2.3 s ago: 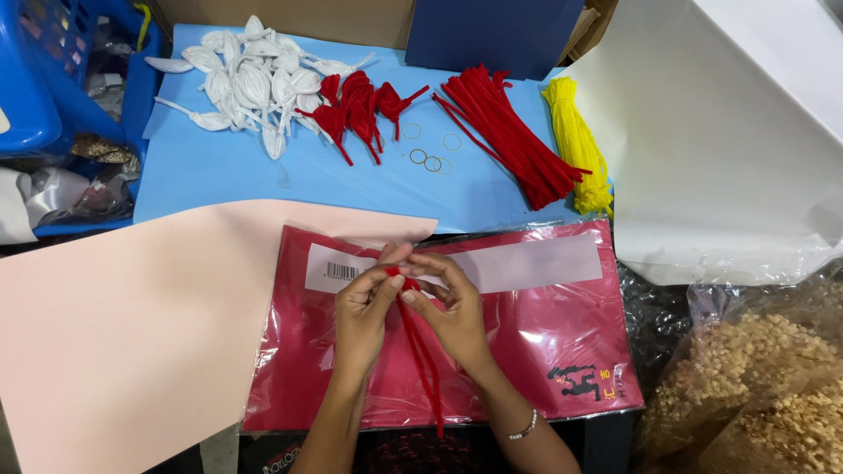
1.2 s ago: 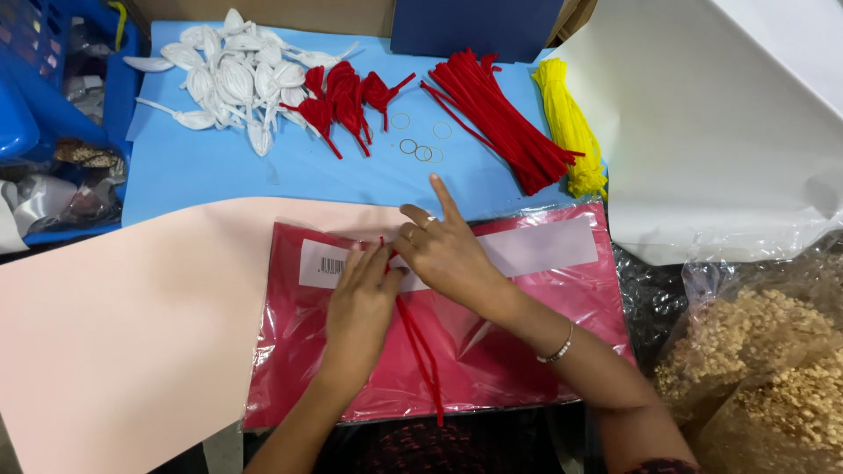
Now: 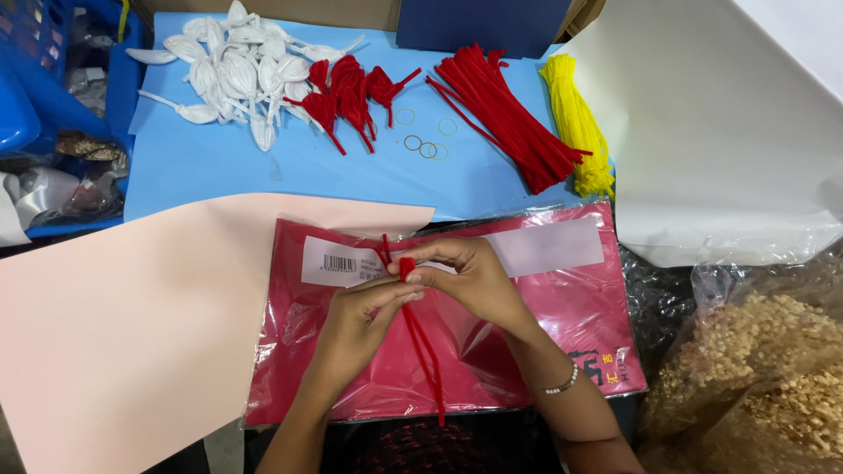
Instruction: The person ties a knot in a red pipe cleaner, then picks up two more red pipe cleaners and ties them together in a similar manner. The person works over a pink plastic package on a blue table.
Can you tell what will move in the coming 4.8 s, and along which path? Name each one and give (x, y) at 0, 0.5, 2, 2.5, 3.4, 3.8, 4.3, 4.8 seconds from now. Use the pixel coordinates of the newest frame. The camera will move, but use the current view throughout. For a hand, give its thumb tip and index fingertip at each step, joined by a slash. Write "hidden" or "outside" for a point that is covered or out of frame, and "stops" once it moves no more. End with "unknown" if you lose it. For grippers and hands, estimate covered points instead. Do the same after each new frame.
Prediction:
folded red pipe cleaner bundle: (406, 270) (353, 262) (395, 246) (403, 255) (406, 260) (406, 260) (356, 233) (357, 234)
red pipe cleaner: (416, 337) (416, 337) (403, 318) (415, 315) (421, 287) (420, 274) (383, 291) (383, 284)
left hand: (406, 297)/(426, 287) (362, 277)/(375, 254) (408, 258)/(413, 254) (404, 274)/(428, 280) (414, 284)/(436, 272) (420, 286)/(434, 276) (356, 243)/(380, 239) (353, 248)/(378, 247)
right hand: (403, 278)/(395, 254) (406, 275)/(403, 277) (409, 299)/(404, 303) (413, 275)/(408, 286) (419, 282)/(420, 278) (418, 282)/(420, 282) (395, 323)/(401, 311) (402, 316)/(404, 305)

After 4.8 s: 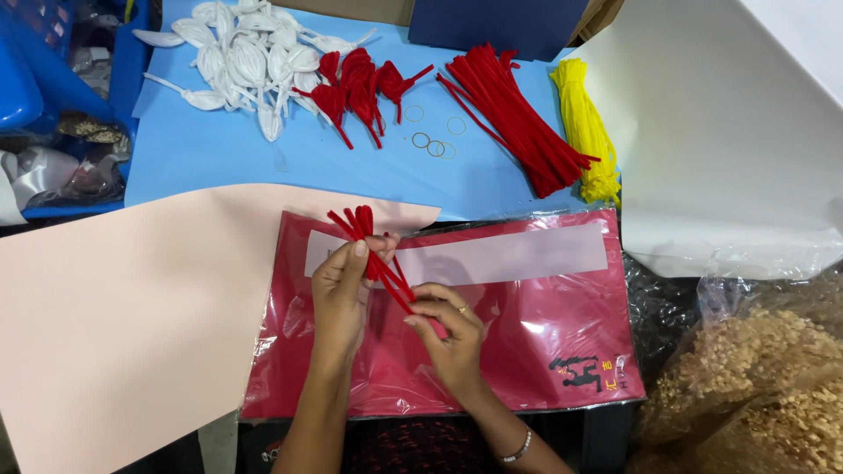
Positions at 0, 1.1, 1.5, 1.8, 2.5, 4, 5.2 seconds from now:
folded red pipe cleaner bundle: (365, 232) (393, 239) (437, 261) (435, 268) (403, 256) (417, 263) (405, 253)
red pipe cleaner: (391, 283) (405, 282) (429, 299) (423, 315) (404, 287) (413, 290) (414, 265)
left hand: (361, 246)/(386, 245) (395, 253)/(415, 256) (437, 275)/(453, 281) (440, 286)/(454, 303) (398, 253)/(416, 260) (410, 263)/(427, 263) (404, 277)/(423, 267)
right hand: (407, 316)/(409, 305) (425, 299)/(441, 264) (438, 265)/(439, 246) (435, 272)/(433, 241) (431, 295)/(417, 285) (421, 321)/(408, 316) (413, 274)/(425, 266)

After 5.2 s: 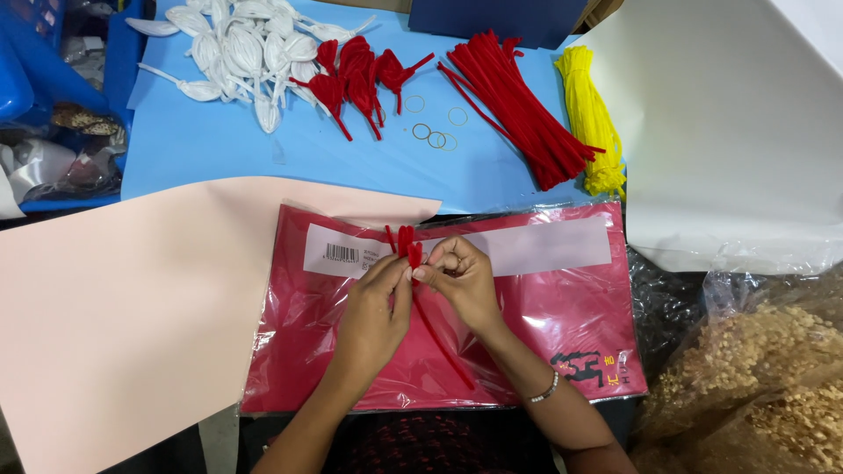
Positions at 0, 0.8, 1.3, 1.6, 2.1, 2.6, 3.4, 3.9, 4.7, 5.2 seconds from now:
folded red pipe cleaner bundle: (406, 248) (413, 274) (392, 246) (382, 243) (403, 244) (401, 249) (406, 256) (412, 260) (414, 258) (425, 268)
red pipe cleaner: (415, 259) (411, 291) (415, 268) (420, 242) (411, 244) hidden hidden hidden hidden hidden
left hand: (405, 272)/(423, 262) (408, 288)/(417, 306) (398, 272)/(412, 261) (397, 254)/(410, 241) (406, 269)/(419, 243) (403, 270)/(418, 244) (405, 271)/(395, 253) (419, 261)/(426, 235) (416, 270)/(422, 289) (423, 277)/(430, 291)
right hand: (414, 269)/(427, 261) (421, 287)/(407, 278) (434, 258)/(439, 265) (419, 260)/(423, 264) (409, 264)/(413, 269) (406, 270)/(411, 270) (407, 276)/(403, 281) (413, 282)/(408, 280) (418, 280)/(414, 282) (432, 287)/(433, 252)

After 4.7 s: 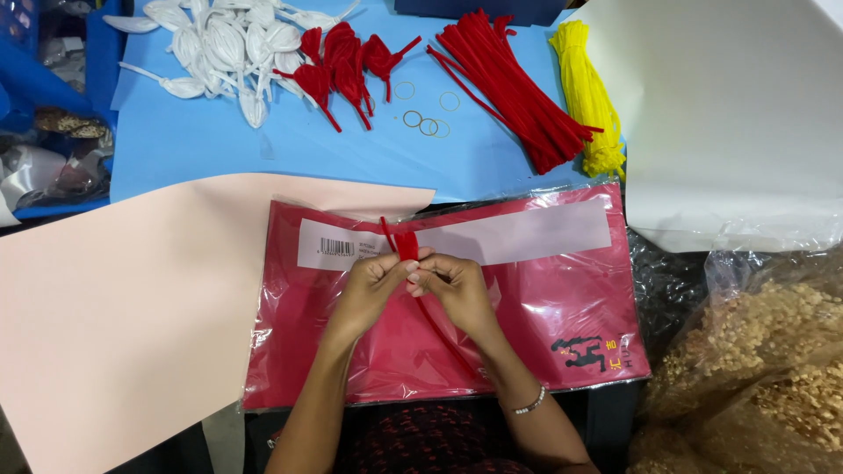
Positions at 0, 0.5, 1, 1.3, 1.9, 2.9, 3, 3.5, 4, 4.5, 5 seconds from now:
folded red pipe cleaner bundle: (407, 250) (417, 260) (409, 267) (353, 260) (357, 251) (369, 255) (370, 255) (367, 254) (352, 242) (348, 232) (357, 242)
red pipe cleaner: (423, 308) (423, 308) (423, 308) (409, 284) (405, 274) (395, 257) (396, 256) (394, 256) (383, 253) (382, 247) (391, 246)
left hand: (410, 262)/(416, 282) (415, 269)/(423, 283) (404, 277)/(412, 286) (366, 259)/(381, 272) (364, 254)/(378, 247) (379, 260)/(394, 256) (382, 260)/(400, 255) (380, 258)/(397, 252) (361, 246)/(377, 239) (358, 234)/(374, 227) (373, 245)/(388, 238)
right hand: (412, 272)/(408, 274) (424, 280)/(423, 244) (405, 271)/(408, 253) (404, 288)/(404, 267) (408, 279)/(404, 276) (402, 294)/(404, 310) (402, 293)/(404, 311) (401, 295)/(407, 310) (409, 293)/(410, 296) (415, 286)/(423, 275) (420, 275)/(419, 264)

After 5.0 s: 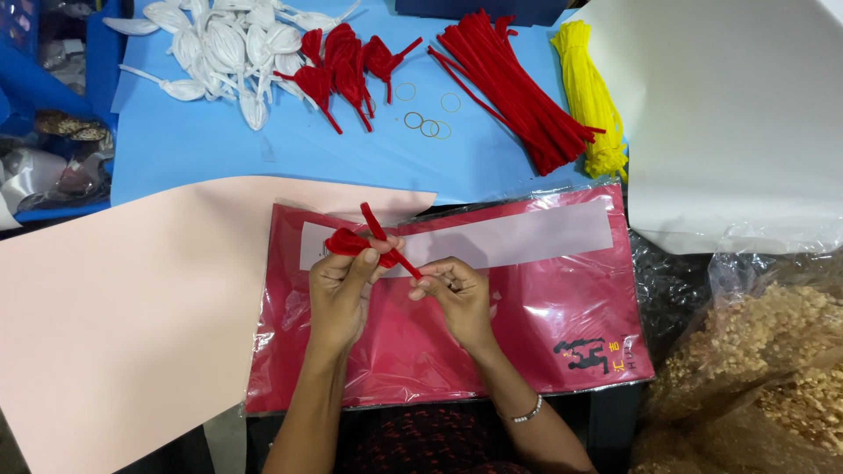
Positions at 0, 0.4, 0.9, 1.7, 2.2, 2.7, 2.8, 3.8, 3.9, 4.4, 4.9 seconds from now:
folded red pipe cleaner bundle: (357, 246) (351, 234) (360, 230) (372, 229) (375, 269) (402, 276) (399, 274) (400, 308) (399, 308) (423, 299) (425, 297)
red pipe cleaner: (391, 250) (388, 247) (393, 242) (406, 242) (453, 244) (444, 250) (448, 249) (388, 283) (381, 285) (454, 232) (441, 212)
left hand: (374, 250)/(389, 243) (361, 239)/(377, 230) (370, 232)/(384, 221) (381, 231)/(394, 222) (384, 273)/(404, 273) (412, 281)/(427, 288) (409, 279)/(423, 290) (422, 299)/(417, 319) (421, 299)/(417, 318) (442, 298)/(419, 328) (436, 286)/(418, 320)
right hand: (420, 278)/(420, 268) (423, 282)/(431, 267) (434, 276)/(438, 261) (413, 269)/(421, 260) (486, 250)/(484, 247) (477, 252)/(471, 252) (484, 250)/(478, 251) (403, 294)/(401, 278) (396, 293)/(400, 279) (459, 219)/(456, 226) (442, 240)/(430, 222)

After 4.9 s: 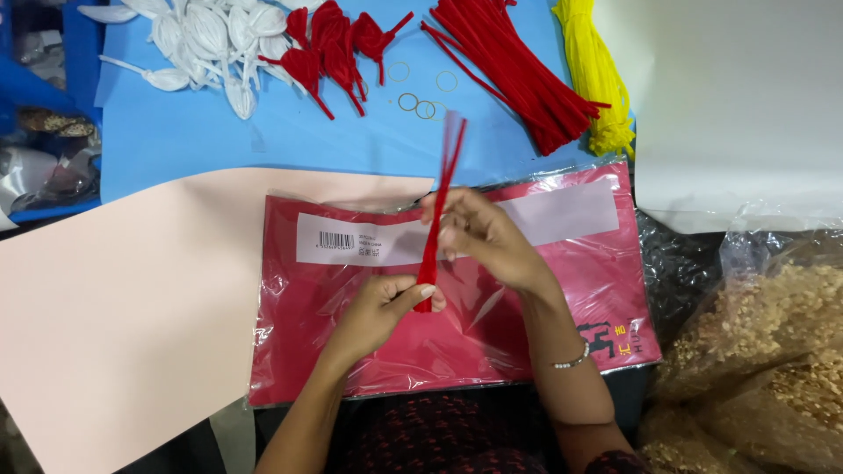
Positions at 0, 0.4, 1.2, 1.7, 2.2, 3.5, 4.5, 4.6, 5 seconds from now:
folded red pipe cleaner bundle: (425, 290) (420, 277) (418, 268) (418, 270) (408, 270) (352, 269) (351, 322) (348, 309) (346, 275)
red pipe cleaner: (440, 201) (467, 206) (481, 205) (482, 206) (459, 203) (430, 229) (436, 252) (436, 246) (440, 231)
left hand: (437, 278)/(419, 314) (432, 270)/(424, 306) (422, 273)/(420, 298) (420, 281)/(416, 305) (412, 277)/(413, 303) (382, 262)/(383, 257) (377, 304)/(385, 306) (374, 295)/(383, 294) (377, 278)/(377, 268)
right hand: (440, 232)/(428, 212) (414, 250)/(418, 247) (421, 259)/(426, 262) (425, 252)/(430, 263) (403, 258)/(420, 262) (473, 211)/(465, 219) (377, 310)/(374, 302) (377, 300)/(380, 292) (376, 266)/(389, 264)

